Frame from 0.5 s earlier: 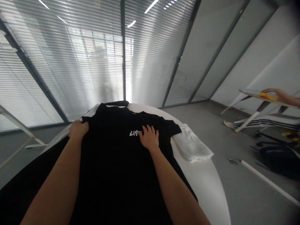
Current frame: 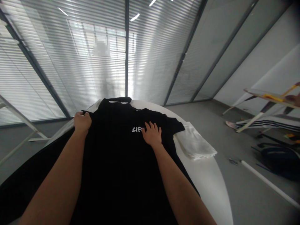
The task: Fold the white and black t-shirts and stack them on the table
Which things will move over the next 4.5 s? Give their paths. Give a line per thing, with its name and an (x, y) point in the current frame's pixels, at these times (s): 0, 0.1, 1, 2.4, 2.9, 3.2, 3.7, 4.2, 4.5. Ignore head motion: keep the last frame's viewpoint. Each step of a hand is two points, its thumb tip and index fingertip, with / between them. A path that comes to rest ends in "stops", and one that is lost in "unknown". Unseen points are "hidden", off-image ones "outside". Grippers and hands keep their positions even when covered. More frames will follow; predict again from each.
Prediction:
left hand: (88, 113)/(86, 113) (92, 110)/(91, 109) (126, 127)/(125, 121) stops
right hand: (143, 129)/(146, 123) (143, 129)/(146, 123) (144, 129)/(146, 123) (173, 124)/(173, 123) (174, 123)/(170, 122) (173, 122)/(171, 120) (163, 128)/(158, 120) (155, 127)/(158, 122) (154, 126)/(158, 121)

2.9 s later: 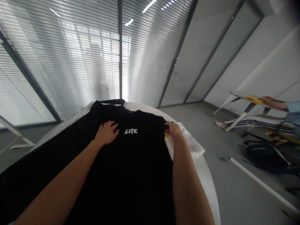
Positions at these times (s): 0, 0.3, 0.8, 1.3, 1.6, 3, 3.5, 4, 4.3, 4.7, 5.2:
black t-shirt with white and yellow print: (125, 159) (125, 159) (124, 159) (124, 159) (124, 159) (124, 159) (124, 159) (117, 159) stops
left hand: (119, 130)/(118, 124) (119, 130)/(118, 124) (119, 130)/(118, 124) (119, 130)/(118, 124) (119, 130)/(118, 124) (119, 130)/(118, 124) (119, 130)/(118, 124) (119, 120)/(123, 116) (121, 124)/(124, 121) (118, 128)/(120, 117) (118, 128)/(117, 119)
right hand: (166, 124)/(162, 123) (165, 123)/(163, 121) (155, 129)/(150, 122) (148, 128)/(150, 124) (147, 128)/(151, 122) (155, 128)/(153, 128) (156, 126)/(149, 124) (130, 131)/(122, 127) (122, 141)/(115, 139) (122, 146)/(119, 147) (123, 148)/(123, 151)

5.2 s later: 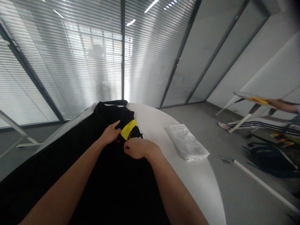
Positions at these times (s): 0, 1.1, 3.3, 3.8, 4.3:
black t-shirt with white and yellow print: (121, 162) (114, 159) (117, 157) (117, 158) (119, 158)
right hand: (127, 150)/(127, 153) (117, 152)/(119, 152) (130, 145)/(127, 144) (130, 134)/(129, 135) (136, 135)/(134, 135)

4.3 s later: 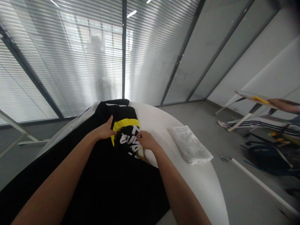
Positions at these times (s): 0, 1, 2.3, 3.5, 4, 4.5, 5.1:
black t-shirt with white and yellow print: (123, 161) (140, 156) (142, 161) (141, 166) (141, 163) (141, 163) (142, 172)
left hand: (116, 134)/(111, 116) (135, 126)/(130, 121) (126, 160)/(131, 154) (130, 167)/(137, 157) (128, 162)/(134, 154) (130, 168)/(133, 152) (135, 177)/(141, 162)
right hand: (139, 138)/(137, 137) (154, 143)/(156, 135) (164, 159)/(160, 149) (145, 178)/(148, 171) (150, 177)/(148, 163) (152, 182)/(154, 160) (157, 176)/(152, 171)

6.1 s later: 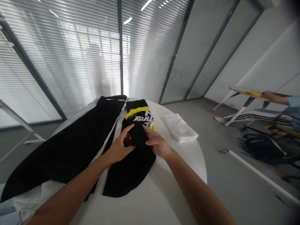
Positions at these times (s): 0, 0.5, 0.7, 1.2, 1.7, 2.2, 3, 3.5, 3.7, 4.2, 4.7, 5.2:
black t-shirt with white and yellow print: (137, 144) (133, 145) (132, 144) (135, 145) (138, 145) (137, 145) (137, 155) (139, 168) (138, 168) (139, 176) (137, 181) (135, 184)
left hand: (136, 145)/(133, 125) (120, 134)/(126, 130) (118, 133)/(121, 130) (119, 151)/(119, 156) (127, 143)/(125, 142) (127, 149)/(127, 140) (125, 140)/(123, 133) (121, 137)/(120, 143) (125, 140)/(122, 135) (125, 138)/(126, 134) (125, 140)/(127, 137) (126, 133)/(125, 126)
right hand: (146, 143)/(138, 125) (133, 164)/(135, 127) (144, 155)/(132, 133) (158, 164)/(143, 161) (155, 182)/(139, 178) (151, 138)/(154, 136) (152, 136)/(151, 132) (155, 136)/(154, 135) (153, 137)/(153, 132) (152, 136)/(152, 131) (153, 135)/(152, 131) (152, 133)/(152, 125)

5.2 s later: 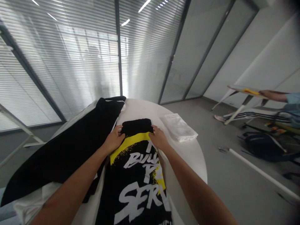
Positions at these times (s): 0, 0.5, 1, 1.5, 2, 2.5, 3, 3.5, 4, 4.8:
left hand: (126, 134)/(124, 127) (126, 130)/(124, 126) (124, 132)/(121, 123) (122, 132)/(120, 121) (122, 133)/(122, 127) (121, 135)/(123, 128) (127, 138)/(129, 132) (129, 151)/(133, 138) (122, 137)/(122, 132) (123, 135)/(121, 129)
right hand: (151, 134)/(151, 125) (148, 129)/(150, 126) (152, 129)/(156, 120) (155, 130)/(156, 121) (150, 131)/(148, 129) (150, 139)/(150, 130) (149, 137)/(145, 127) (142, 151)/(142, 134) (150, 135)/(151, 128) (147, 136)/(151, 139)

